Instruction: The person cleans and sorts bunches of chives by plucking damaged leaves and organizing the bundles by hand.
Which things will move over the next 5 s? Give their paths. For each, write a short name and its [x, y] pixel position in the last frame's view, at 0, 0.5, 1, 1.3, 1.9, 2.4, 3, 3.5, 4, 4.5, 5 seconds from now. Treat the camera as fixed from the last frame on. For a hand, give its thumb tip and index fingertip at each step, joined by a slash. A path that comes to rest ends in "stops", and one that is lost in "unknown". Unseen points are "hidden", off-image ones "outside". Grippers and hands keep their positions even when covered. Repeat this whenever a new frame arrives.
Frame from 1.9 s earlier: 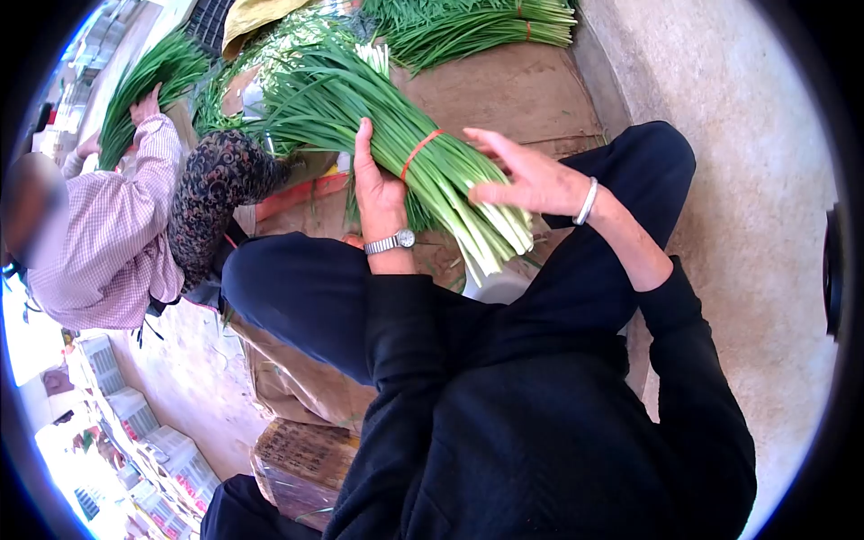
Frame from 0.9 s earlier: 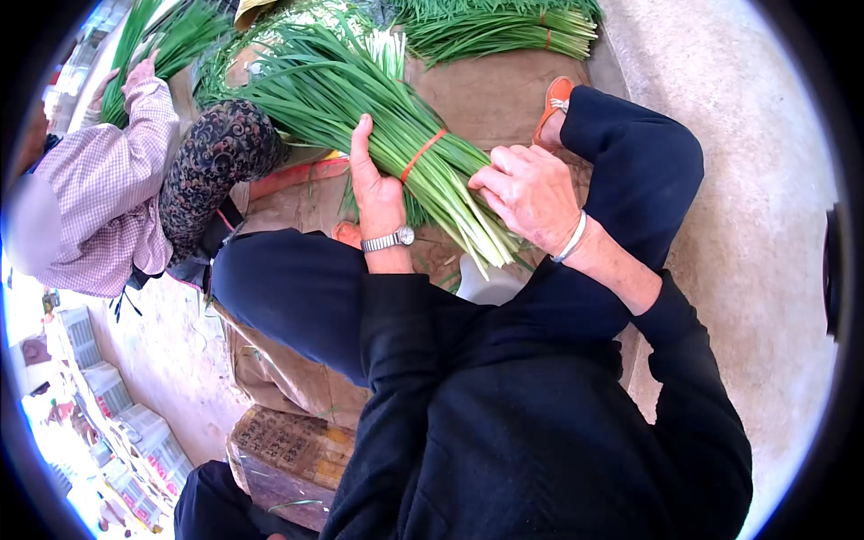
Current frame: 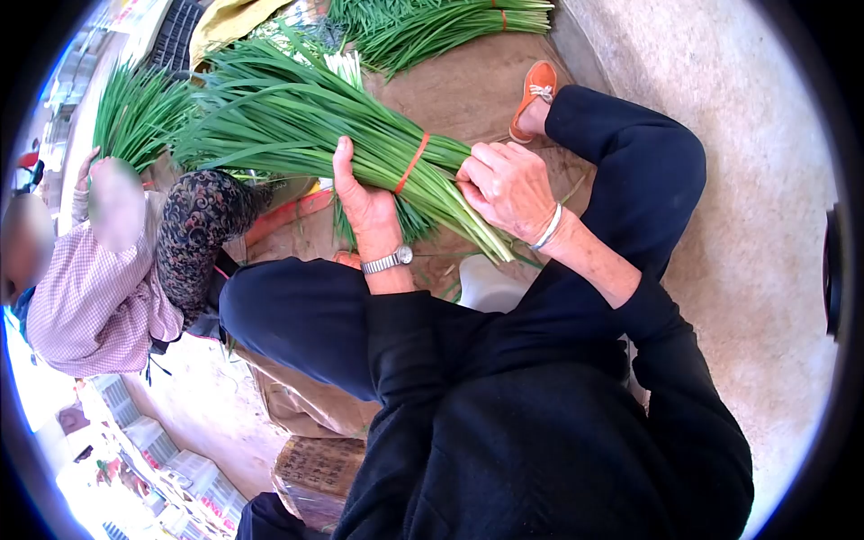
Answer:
bunch of chives tied with a red band: [358, 132] [284, 101] [252, 67] [325, 82] [370, 77] [378, 73] [381, 84] [389, 95] stops
left hand: [344, 139]/[349, 121] [268, 101]/[270, 88] [277, 97]/[279, 79] [341, 137]/[330, 119] [356, 157]/[355, 131] [371, 159]/[364, 131] [374, 148]/[380, 135] [388, 151]/[386, 137] [391, 152]/[393, 142] stops
right hand: [469, 184]/[477, 180] [528, 210]/[528, 207] [423, 124]/[442, 56] [365, 81]/[393, 37] [430, 99]/[430, 76] [436, 105]/[433, 86] [456, 110]/[471, 112] [325, 6]/outside [327, 15]/outside [339, 1]/outside outside

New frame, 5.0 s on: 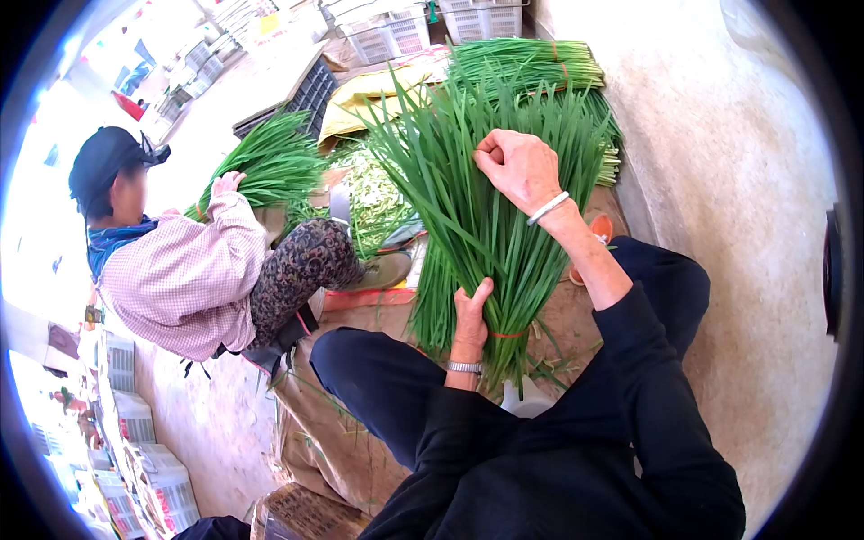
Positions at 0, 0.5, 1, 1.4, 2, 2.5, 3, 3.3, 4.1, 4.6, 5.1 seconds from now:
bunch of chives tied with a red band: [494, 232] [496, 220] [480, 226] [480, 234] [479, 211] [536, 234] [479, 228] [479, 229] [482, 235] stops
left hand: [488, 279]/[488, 269] [495, 282]/[490, 268] [494, 287]/[490, 270] [502, 290]/[493, 274] [499, 243]/[473, 235] [493, 272]/[488, 272] [477, 263]/[469, 244] [468, 273]/[462, 253] [473, 273]/[462, 255] stops
right hand: [483, 155]/[488, 156] [485, 150]/[489, 148] [476, 153]/[480, 148] [476, 143]/[480, 138] [513, 317]/[529, 256] [550, 274]/[524, 271] [499, 271]/[503, 241] [506, 237]/[504, 222] [533, 225]/[542, 207] [499, 234]/[492, 228] [500, 220]/[502, 207]

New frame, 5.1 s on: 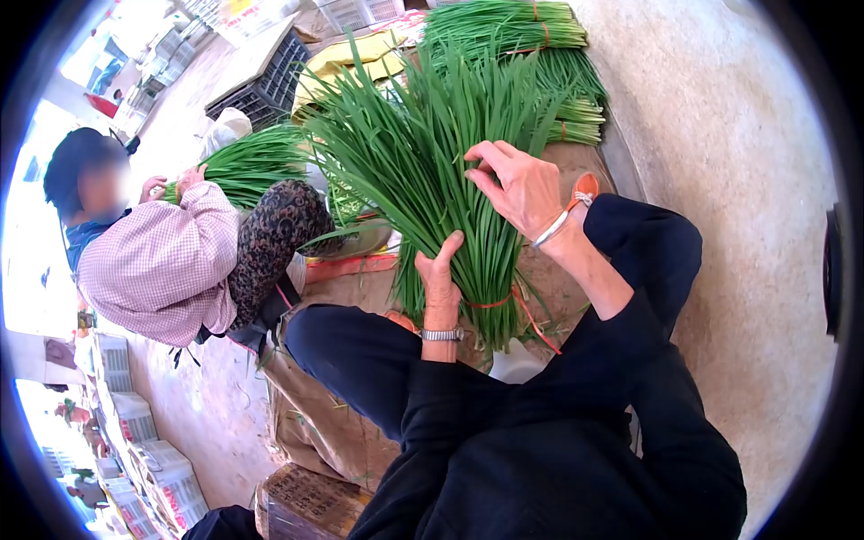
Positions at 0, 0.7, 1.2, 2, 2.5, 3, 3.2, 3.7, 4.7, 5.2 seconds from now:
bunch of chives tied with a red band: [456, 196] [461, 196] [463, 194] [462, 195] [463, 195] [465, 196] [467, 196] [472, 196] [474, 197] [466, 196]
right hand: [477, 174]/[479, 160] [478, 154]/[484, 151] [507, 136]/[510, 133] [493, 187]/[494, 174] [513, 175]/[511, 179] [495, 172]/[496, 169] [498, 164]/[498, 158] [496, 151]/[487, 140] [491, 160]/[497, 152] [519, 115]/[508, 123]

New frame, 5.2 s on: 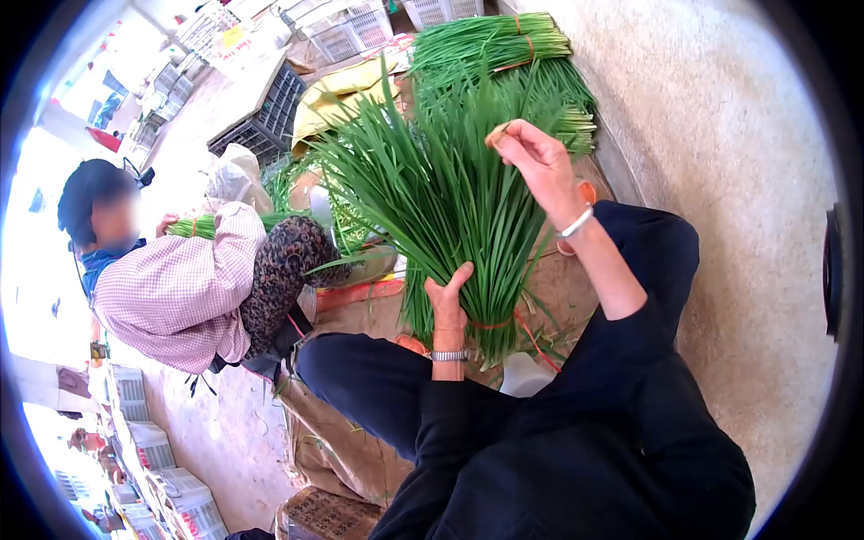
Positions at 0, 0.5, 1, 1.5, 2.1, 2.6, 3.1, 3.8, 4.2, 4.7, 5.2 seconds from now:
bunch of chives tied with a red band: [462, 219] [474, 219] [474, 217] [479, 216] [478, 213] [468, 217] [463, 209] [427, 219] [416, 225] [414, 229] [410, 239]
left hand: [468, 265]/[452, 246] [477, 267]/[465, 246] [477, 268]/[464, 247] [475, 269]/[463, 249] [479, 268]/[464, 249] [478, 267]/[467, 248] [471, 284]/[453, 262] [439, 292]/[421, 275] [429, 297]/[414, 278] stops
right hand: [500, 138]/[491, 147] [502, 123]/[498, 115] [484, 133]/[485, 120] [516, 55]/[516, 60] [514, 120]/[508, 110] [498, 127]/[495, 119] [515, 85]/[505, 77] [513, 246]/[468, 231] [563, 160]/[564, 150] [576, 165]/[574, 159] [578, 170]/[572, 155]

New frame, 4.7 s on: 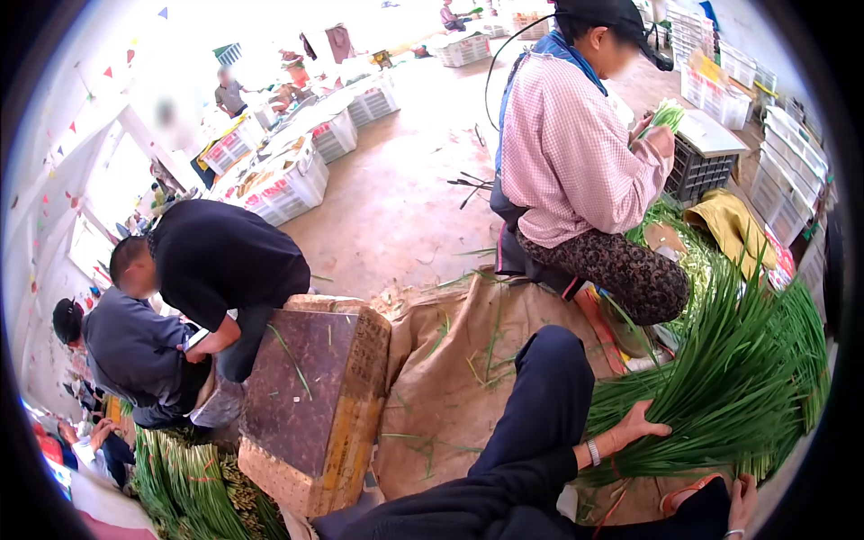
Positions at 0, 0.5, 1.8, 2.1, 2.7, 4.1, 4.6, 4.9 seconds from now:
bunch of chives tied with a red band: [713, 394] [706, 394] [705, 406] [700, 410] [696, 418] [700, 409] [693, 414] [693, 413]
left hand: [667, 429]/[669, 403] [669, 426]/[670, 407] [669, 432]/[676, 415] [667, 434]/[674, 419] stops
right hand: [740, 485]/[743, 481] [740, 489]/[748, 479] [710, 436]/[727, 432] unknown

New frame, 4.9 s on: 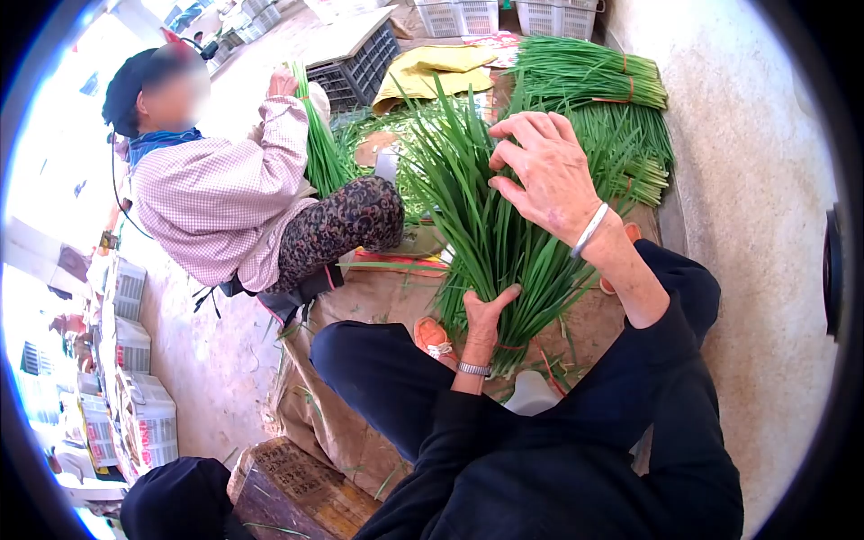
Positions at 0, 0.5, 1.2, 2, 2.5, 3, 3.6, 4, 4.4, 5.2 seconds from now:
bunch of chives tied with a red band: [510, 248] [511, 242] [506, 246] [500, 234] [505, 241] [508, 242] [506, 243] [503, 249] [503, 222] [499, 226]
left hand: [517, 288]/[506, 275] [514, 288]/[504, 275] [515, 288]/[505, 275] [513, 281]/[501, 270] [517, 285]/[506, 271] [518, 287]/[508, 273] [517, 286]/[506, 273] [518, 285]/[505, 273] [512, 279]/[497, 270] [497, 276]/[485, 259]
right hand: [501, 183]/[506, 167] [535, 155]/[527, 141] [496, 184]/[499, 177] [473, 225]/[471, 218] [481, 165]/[477, 155] [473, 171]/[473, 156] [477, 182]/[484, 177] [486, 199]/[489, 194] [501, 241]/[500, 248] [576, 331]/[569, 328]

